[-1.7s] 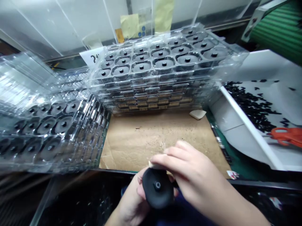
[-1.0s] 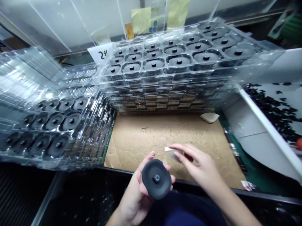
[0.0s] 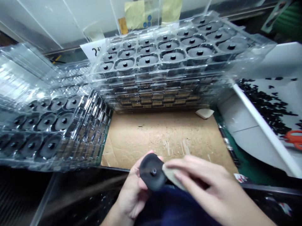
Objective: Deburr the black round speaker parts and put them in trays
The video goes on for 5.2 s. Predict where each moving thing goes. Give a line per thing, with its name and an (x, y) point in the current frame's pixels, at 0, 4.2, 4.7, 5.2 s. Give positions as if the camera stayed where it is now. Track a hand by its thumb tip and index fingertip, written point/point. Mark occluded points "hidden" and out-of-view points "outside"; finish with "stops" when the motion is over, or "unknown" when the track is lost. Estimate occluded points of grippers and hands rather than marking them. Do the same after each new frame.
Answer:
black round speaker part: hidden outside (233, 111) (168, 175)
white triangular sponge pad: (174, 176) (178, 148) stops
right hand: (176, 172)/(165, 169) outside unknown

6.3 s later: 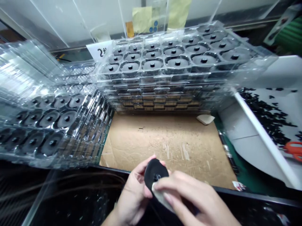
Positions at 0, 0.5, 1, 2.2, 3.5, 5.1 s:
black round speaker part: (157, 177) (168, 187) (170, 198) (153, 172) (164, 188) (162, 186)
white triangular sponge pad: (162, 195) (171, 170) (166, 167) (157, 176) (158, 169) (161, 170)
left hand: (156, 191)/(157, 157) (169, 194)/(165, 165) (163, 209)/(175, 175) (154, 171)/(155, 159) (159, 188)/(163, 166) (157, 183)/(167, 165)
right hand: (163, 187)/(148, 183) (171, 212)/(161, 197) (181, 177)/(166, 170) (161, 177)/(147, 170) (174, 196)/(158, 174) (176, 174)/(158, 176)

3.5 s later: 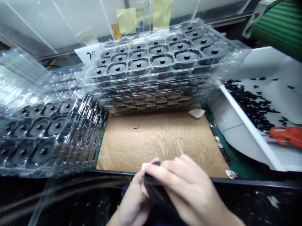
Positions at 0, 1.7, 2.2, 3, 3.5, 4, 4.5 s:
black round speaker part: (156, 185) (154, 184) (152, 167) (157, 175) (153, 179) (160, 186) (141, 205)
white triangular sponge pad: (147, 167) (151, 168) (174, 154) (158, 161) (170, 164) (171, 165) (173, 167)
left hand: (149, 186)/(155, 164) (148, 181)/(159, 163) (141, 169)/(150, 153) (150, 177)/(155, 155) (140, 181)/(157, 160) (154, 185)/(166, 167) (122, 223)/(141, 175)
right hand: (162, 192)/(147, 172) (165, 171)/(149, 174) (172, 158)/(165, 148) (171, 171)/(156, 163) (174, 162)/(168, 158) (165, 180)/(147, 176) (177, 165)/(169, 159)

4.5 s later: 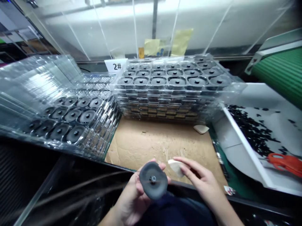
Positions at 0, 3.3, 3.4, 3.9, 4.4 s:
black round speaker part: (153, 180) (154, 153) (154, 155) (154, 170) (151, 176)
white triangular sponge pad: (176, 166) (163, 145) (156, 139) (175, 175) (170, 152)
left hand: (142, 186)/(153, 162) (155, 156)/(152, 144) (154, 155)/(154, 147) (147, 166)/(155, 156) (146, 171)/(154, 162)
right hand: (180, 164)/(173, 160) (169, 157)/(160, 150) (169, 156)/(158, 147) (180, 175)/(175, 169) (170, 160)/(160, 155)

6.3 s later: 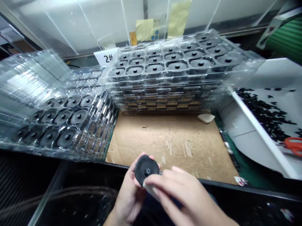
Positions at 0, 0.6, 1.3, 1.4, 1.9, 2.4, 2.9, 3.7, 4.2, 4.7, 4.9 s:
black round speaker part: (147, 171) (149, 175) (151, 180) (152, 181) (158, 193) (156, 208) (168, 209) (86, 83) (93, 88) stops
white triangular sponge pad: (151, 189) (147, 175) (172, 150) (177, 148) (184, 140) stops
right hand: (152, 179)/(139, 176) (161, 173)/(147, 174) (174, 150)/(170, 145) (178, 149)/(174, 142) (169, 197)/(163, 189) outside/(157, 222) (174, 182)/(171, 182) unknown

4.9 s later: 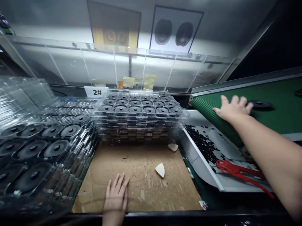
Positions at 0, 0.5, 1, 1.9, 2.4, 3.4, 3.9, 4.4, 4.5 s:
black round speaker part: (223, 112) (193, 124) (153, 214) (139, 186) (142, 190) (150, 212) (150, 209) (150, 207) (150, 205)
white triangular sponge pad: (160, 169) (160, 169) (160, 169) (166, 177) (164, 184) (150, 192) (153, 182) (160, 201) (160, 193)
left hand: (123, 190)/(129, 179) (126, 193)/(130, 186) (147, 223)/(147, 195) (131, 184)/(135, 177) (139, 190)/(140, 180) (146, 213)/(147, 189) unknown
right hand: (217, 99)/(217, 98) (182, 128)/(186, 113) (148, 222)/(147, 191) (167, 176)/(164, 169) (164, 184)/(159, 178) (159, 207)/(149, 202) (158, 190)/(151, 181) (160, 203)/(156, 194) (161, 196)/(157, 190)

